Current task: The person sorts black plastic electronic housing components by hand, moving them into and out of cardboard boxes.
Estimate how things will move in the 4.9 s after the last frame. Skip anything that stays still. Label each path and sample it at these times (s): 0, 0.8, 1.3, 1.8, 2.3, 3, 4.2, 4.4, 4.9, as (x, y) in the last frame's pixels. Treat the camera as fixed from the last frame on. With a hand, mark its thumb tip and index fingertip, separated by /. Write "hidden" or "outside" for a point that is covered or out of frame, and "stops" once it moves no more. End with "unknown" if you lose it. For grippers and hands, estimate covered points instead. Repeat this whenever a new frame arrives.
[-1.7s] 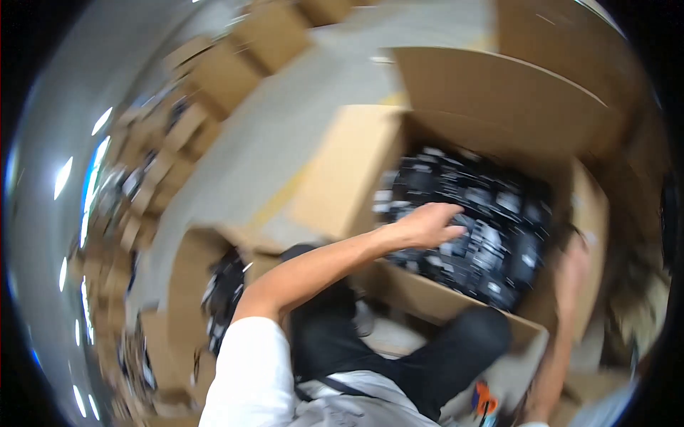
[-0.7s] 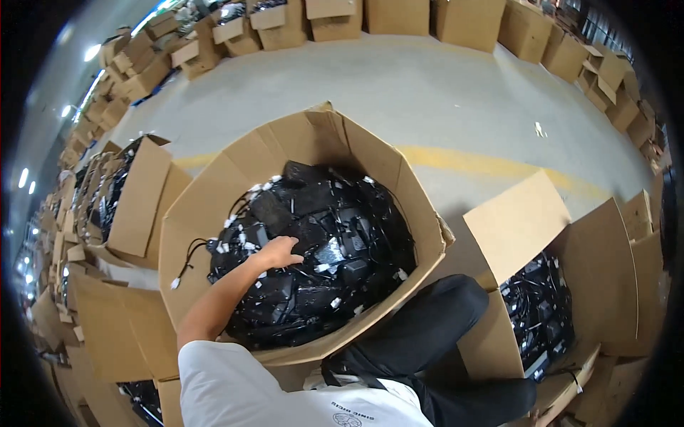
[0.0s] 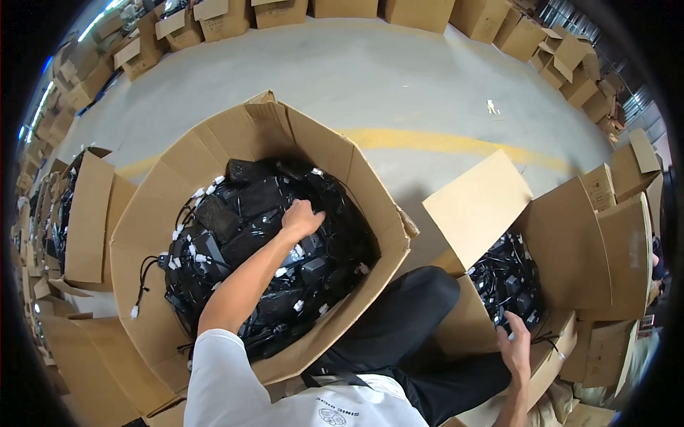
black plastic housing with cables: hidden (322, 224) (507, 275) (488, 291) (481, 279) (465, 295) hidden hidden hidden
black plastic housing with cables: hidden hidden hidden (314, 270) (278, 259) (454, 320) (517, 327) (511, 330) (503, 336)
left hand: (322, 216)/(308, 211) (291, 188)/(283, 203) (321, 250)/(309, 246) (323, 277)/(312, 261) (257, 250)/(255, 225) (416, 260)/(419, 244) (494, 318)/(487, 315) (492, 322)/(483, 320) (516, 341)/(516, 329)
right hand: (503, 331)/(507, 314) (467, 316)/(486, 286) (489, 288)/(494, 276) (468, 318)/(481, 291) (485, 310)/(499, 277) (447, 360)/(483, 306) (535, 320)/(539, 317) (523, 326)/(525, 322) (489, 340)/(504, 318)

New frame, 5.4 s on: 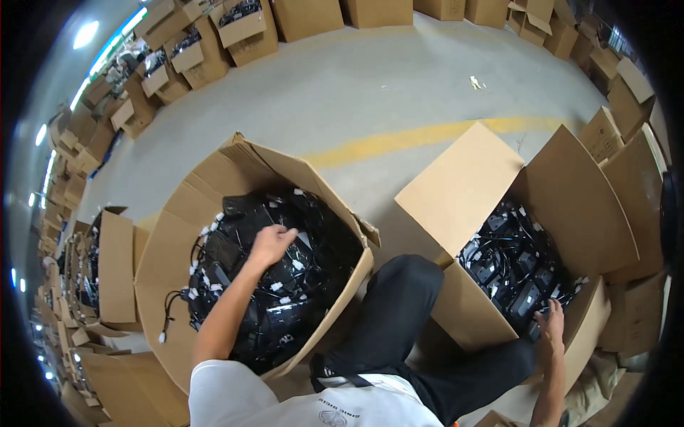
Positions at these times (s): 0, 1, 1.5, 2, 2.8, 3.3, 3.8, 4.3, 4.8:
black plastic housing with cables: hidden (251, 200) (306, 217) (550, 245) (420, 356) (494, 332) (522, 317) (547, 323) hidden
black plastic housing with cables: hidden hidden hidden hidden (341, 379) hidden outside (549, 359) (586, 294)
left hand: (295, 232)/(286, 237) (214, 214)/(224, 222) (219, 211)/(230, 214) (328, 240)/(317, 230) (295, 315)/(354, 245) (435, 343)/(454, 306) (497, 303)/(483, 279) (495, 345)/(495, 309) (524, 264)/(516, 262)
right hand: (538, 315)/(549, 299) (421, 289)/(425, 259) (309, 212)/(312, 199) (575, 256)/(566, 230) (431, 363)/(422, 355) (514, 368)/(535, 323) (536, 353)/(549, 326) (559, 328)/(562, 314) (558, 289)/(563, 285)

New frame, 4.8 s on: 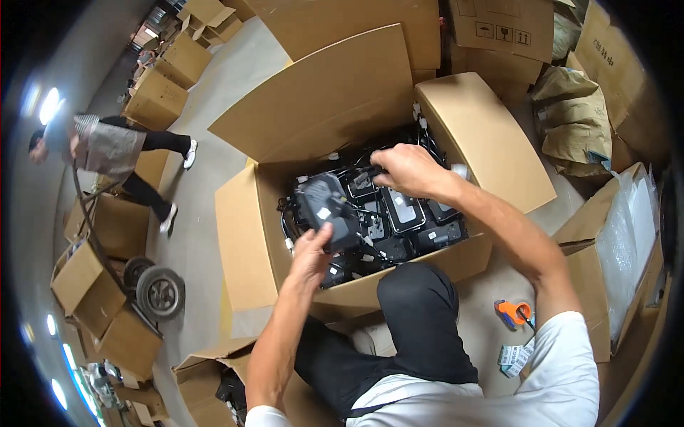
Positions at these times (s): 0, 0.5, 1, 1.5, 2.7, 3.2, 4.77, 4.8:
black plastic housing with cables: (327, 211) (363, 206) (361, 226) stops
black plastic housing with cables: hidden hidden hidden hidden (215, 420) (241, 351) (246, 397) (245, 389)
left hand: (328, 222)/(332, 221) (384, 220)/(377, 227) (310, 275)/(297, 259) (322, 396)/(302, 394) outside/(195, 422) (215, 400)/(218, 389) (256, 412)/(245, 401) (249, 406)/(243, 397)
right hand: (380, 181)/(382, 167) (398, 241)/(372, 212) (399, 232)/(372, 207) (417, 191)/(402, 172) outside (260, 374)/(243, 348) (247, 381)/(250, 376) (249, 378)/(254, 376)

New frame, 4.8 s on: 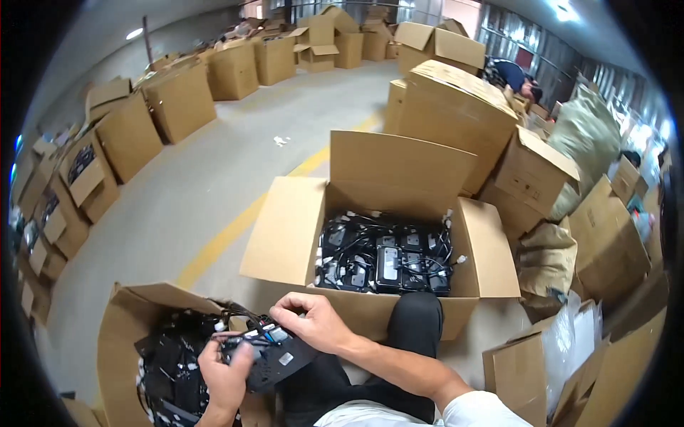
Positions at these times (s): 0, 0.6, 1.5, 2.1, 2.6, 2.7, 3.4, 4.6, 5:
black plastic housing with cables: (256, 326) (347, 229) hidden hidden hidden hidden hidden hidden hidden
black plastic housing with cables: (269, 357) (346, 267) (362, 274) (371, 263) stops
black plastic housing with cables: hidden hidden hidden hidden hidden hidden (209, 358) (254, 332) (279, 326)
black plastic housing with cables: hidden hidden hidden hidden hidden hidden hidden (233, 335) (285, 352)
left hand: (250, 345)/(240, 335) (371, 287)/(348, 253) (365, 267)/(350, 270) (313, 266)/(306, 255) (204, 368)/(186, 351) (204, 376)/(191, 363) (192, 374)/(186, 371) (259, 365)/(233, 351) (275, 381)/(228, 336)
right hand: (275, 315)/(274, 318) (391, 225)/(360, 231) (399, 231)/(424, 222) (415, 235)/(425, 214) (411, 237)/(408, 217) (390, 241)/(385, 223) (216, 364)/(215, 353) (267, 352)/(254, 339) (307, 315)/(301, 300)

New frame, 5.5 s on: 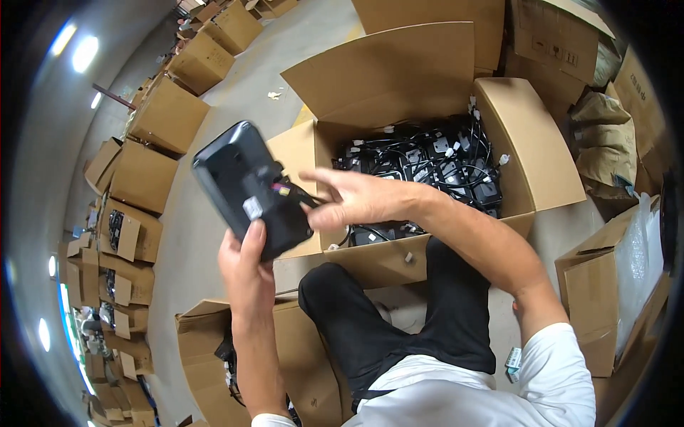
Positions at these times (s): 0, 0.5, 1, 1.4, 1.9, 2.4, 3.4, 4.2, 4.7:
black plastic housing with cables: (253, 192) (354, 190) (357, 187) (358, 187) (365, 196) (360, 196) hidden hidden hidden
left hand: (254, 220)/(257, 204) (355, 203)/(343, 210) (366, 248)/(353, 200) (354, 235)/(350, 193) (343, 166)/(343, 162) (340, 175)/(339, 155) (259, 372)/(241, 369) (290, 380)/(265, 376) (340, 420)/(319, 405)
right hand: (312, 227)/(306, 177) (388, 193)/(385, 191) (383, 198)/(382, 198) (389, 180)/(389, 182) (387, 201)/(383, 192) (366, 228)/(349, 204) (417, 210)/(407, 196) (300, 344)/(285, 341) (317, 360)/(305, 356)

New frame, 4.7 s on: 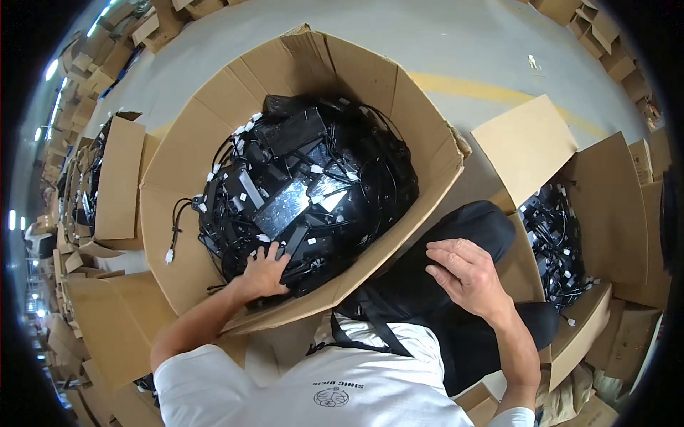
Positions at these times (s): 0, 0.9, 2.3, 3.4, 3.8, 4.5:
black plastic housing with cables: hidden (242, 175) (349, 235) (391, 235) (486, 276) (626, 268)
black plastic housing with cables: hidden (342, 214) (473, 128) (401, 192) (503, 224) (639, 249)
left hand: (284, 291)/(285, 256) (241, 198)/(240, 173) (331, 248)/(344, 200) (389, 195)/(396, 170) (505, 356)/(525, 215) (640, 288)/(653, 210)
right hand: (432, 268)/(434, 253) (425, 261)/(432, 226) (474, 134)/(498, 102) (445, 207)/(434, 200) (519, 227)/(494, 216) (632, 272)/(625, 258)

